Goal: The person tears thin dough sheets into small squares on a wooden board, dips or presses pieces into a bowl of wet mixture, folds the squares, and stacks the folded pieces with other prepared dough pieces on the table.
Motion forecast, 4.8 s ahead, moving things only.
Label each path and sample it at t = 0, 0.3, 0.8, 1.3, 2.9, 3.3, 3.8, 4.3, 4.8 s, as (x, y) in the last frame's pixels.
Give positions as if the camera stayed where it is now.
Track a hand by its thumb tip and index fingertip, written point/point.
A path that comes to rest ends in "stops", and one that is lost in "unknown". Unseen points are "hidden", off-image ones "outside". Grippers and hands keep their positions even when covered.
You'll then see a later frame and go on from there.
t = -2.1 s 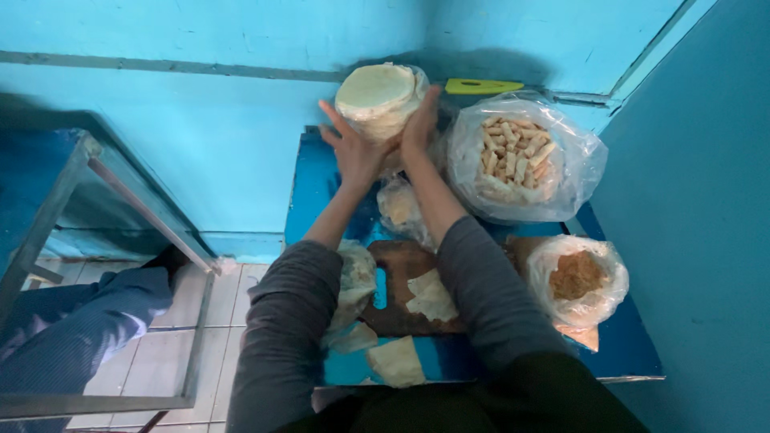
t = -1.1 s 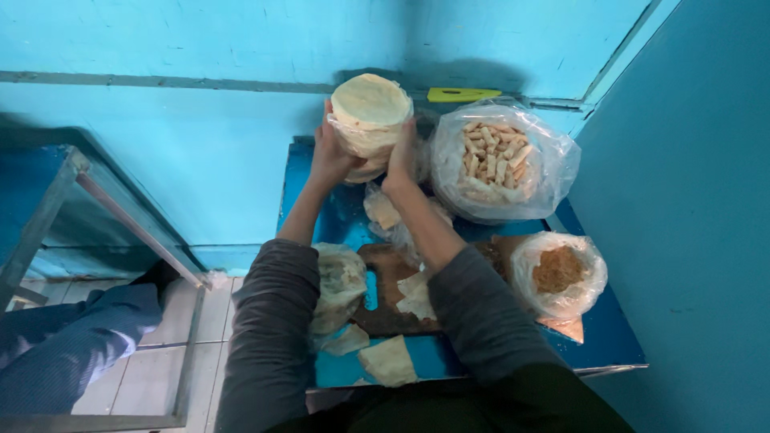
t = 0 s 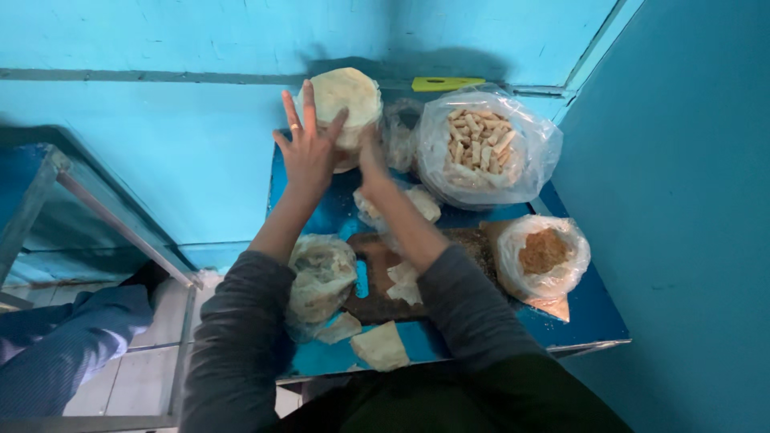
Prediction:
small crumpled plastic bag of scraps: (401, 135) (404, 115) (388, 132) (397, 138) (387, 153) stops
small orange-brown scrap: hidden hidden (358, 170) (351, 180) (584, 80) hidden hidden hidden hidden
left hand: (347, 150)/(350, 100) (344, 125)/(339, 78) (339, 127)/(339, 79) (342, 143)/(346, 91) (349, 153)/(335, 100) (345, 162)/(332, 98) (353, 164)/(356, 108) (370, 125)/(372, 103) (362, 112)/(360, 91)
right hand: (368, 110)/(365, 118) (370, 143)/(386, 88) (358, 156)/(364, 153) (356, 163)/(364, 155) (608, 86)/(610, 88) (549, 163)/(557, 151) (563, 177)/(571, 166) (475, 168)/(476, 157) (387, 144)/(393, 125)

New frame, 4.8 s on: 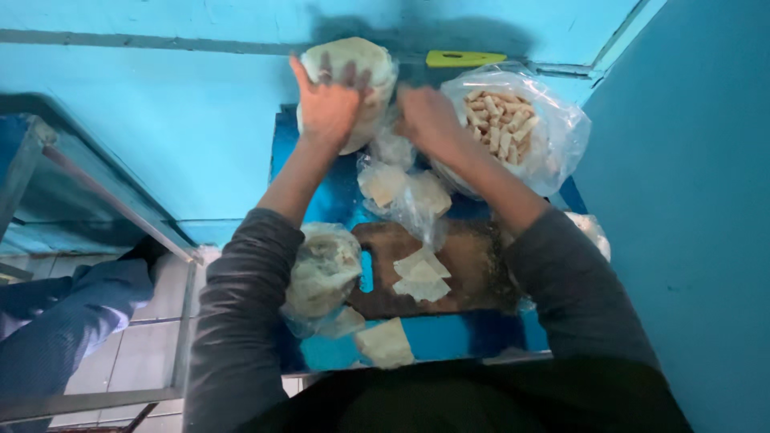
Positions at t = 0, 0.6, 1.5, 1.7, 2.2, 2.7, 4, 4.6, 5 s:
stack of round dough sheets: (349, 87) (357, 93) (360, 109) stops
clear plastic bag of cut dough pieces: (404, 195) (404, 195) (391, 198) (407, 195) (408, 201) (408, 204) (378, 193) (377, 190) (386, 189)
small crumpled plastic bag of scraps: (391, 142) (397, 145) (419, 158) stops
left hand: (371, 93)/(369, 68) (372, 137)/(380, 102) (358, 156)/(365, 116) (353, 166)/(363, 124) (348, 172)/(364, 126) (356, 209)/(368, 208) (334, 202)/(320, 192) (328, 192)/(330, 182) (358, 213)/(349, 190)
right hand: (397, 129)/(405, 108) (411, 128)/(411, 127) (412, 210)/(405, 187) (444, 180)/(441, 172) (442, 185)/(435, 185) (442, 262)/(432, 248) (418, 226)/(406, 217) (427, 222)/(397, 219) (414, 179)/(396, 171)

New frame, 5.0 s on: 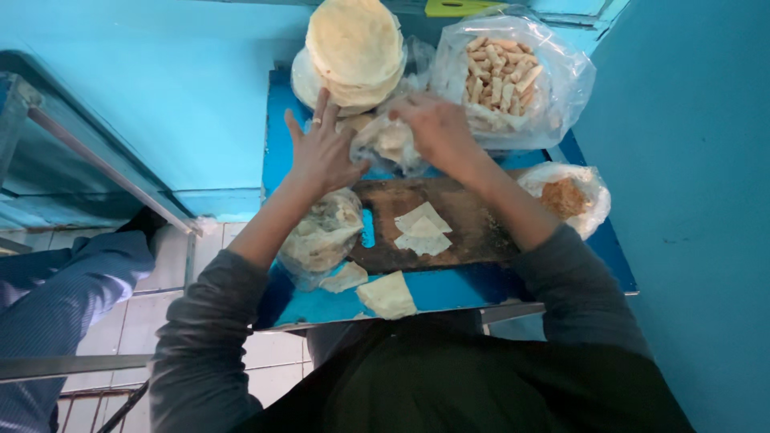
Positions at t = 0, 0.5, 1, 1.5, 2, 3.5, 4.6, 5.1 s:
clear plastic bag of cut dough pieces: (385, 140) (373, 137) (381, 137) (359, 144) (343, 144) (348, 149) stops
left hand: (357, 166)/(348, 143) (339, 119)/(344, 105) (352, 154)/(368, 136) (362, 152)/(325, 149) (301, 124)/(308, 104) (332, 176)/(325, 146) (380, 331)/(382, 313) (431, 293)/(425, 266)
right hand: (414, 127)/(395, 119) (395, 137)/(390, 123) (408, 118)/(389, 95) (382, 140)/(356, 125) (394, 131)/(380, 120) (475, 222)/(471, 206) (513, 226)/(513, 213) (522, 237)/(515, 223)

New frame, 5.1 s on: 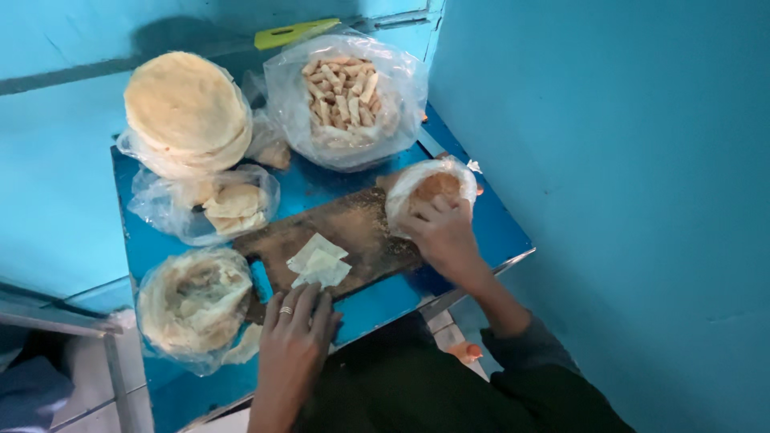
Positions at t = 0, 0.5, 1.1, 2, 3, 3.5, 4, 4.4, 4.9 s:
left hand: (339, 320)/(325, 296) (317, 299)/(303, 281) (293, 287)/(278, 273) (294, 286)/(292, 281) (302, 287)/(308, 260) (310, 279)/(306, 267) (308, 281)/(304, 271) (311, 269)/(303, 259) (300, 273)/(299, 262)
right hand: (412, 233)/(401, 222) (441, 186)/(434, 178) (447, 189)/(443, 178) (327, 269)/(320, 255) (341, 266)/(343, 245) (334, 269)/(334, 248) (326, 281)/(321, 264) (324, 264)/(323, 254) (323, 262)/(324, 256)

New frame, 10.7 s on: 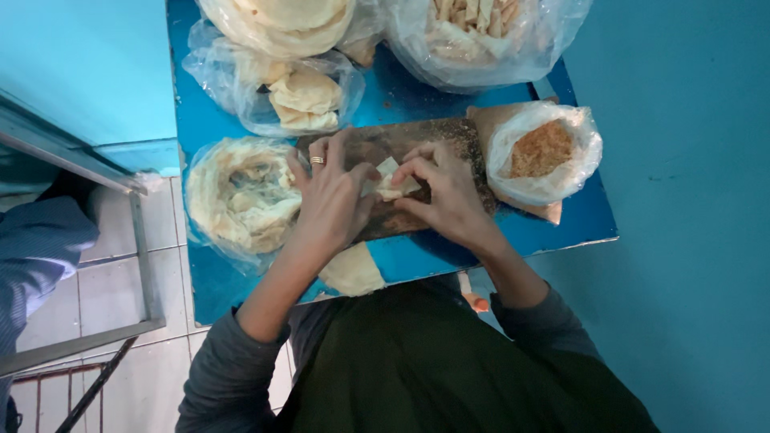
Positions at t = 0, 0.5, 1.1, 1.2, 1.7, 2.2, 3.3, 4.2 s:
thin dough wrapper square: (390, 172) (384, 172) (386, 170) (385, 172) (392, 176) (389, 187) (369, 170) (369, 170)
small dough patch: (393, 188) (388, 190) (383, 194) (382, 195) (410, 202) (385, 225) (393, 218) (384, 217)
left hand: (372, 202)/(374, 178) (372, 203)/(373, 176) (371, 206)/(377, 174) (369, 210)/(379, 175) (368, 198)/(375, 179) (371, 204)/(367, 191) (365, 194)/(367, 182) (374, 237)/(383, 219)
right hand: (396, 205)/(399, 179) (393, 187)/(398, 177) (388, 200)/(393, 185) (390, 204)/(393, 187) (419, 212)/(422, 178) (395, 222)/(395, 211) (404, 223)/(407, 196) (396, 218)/(399, 204)

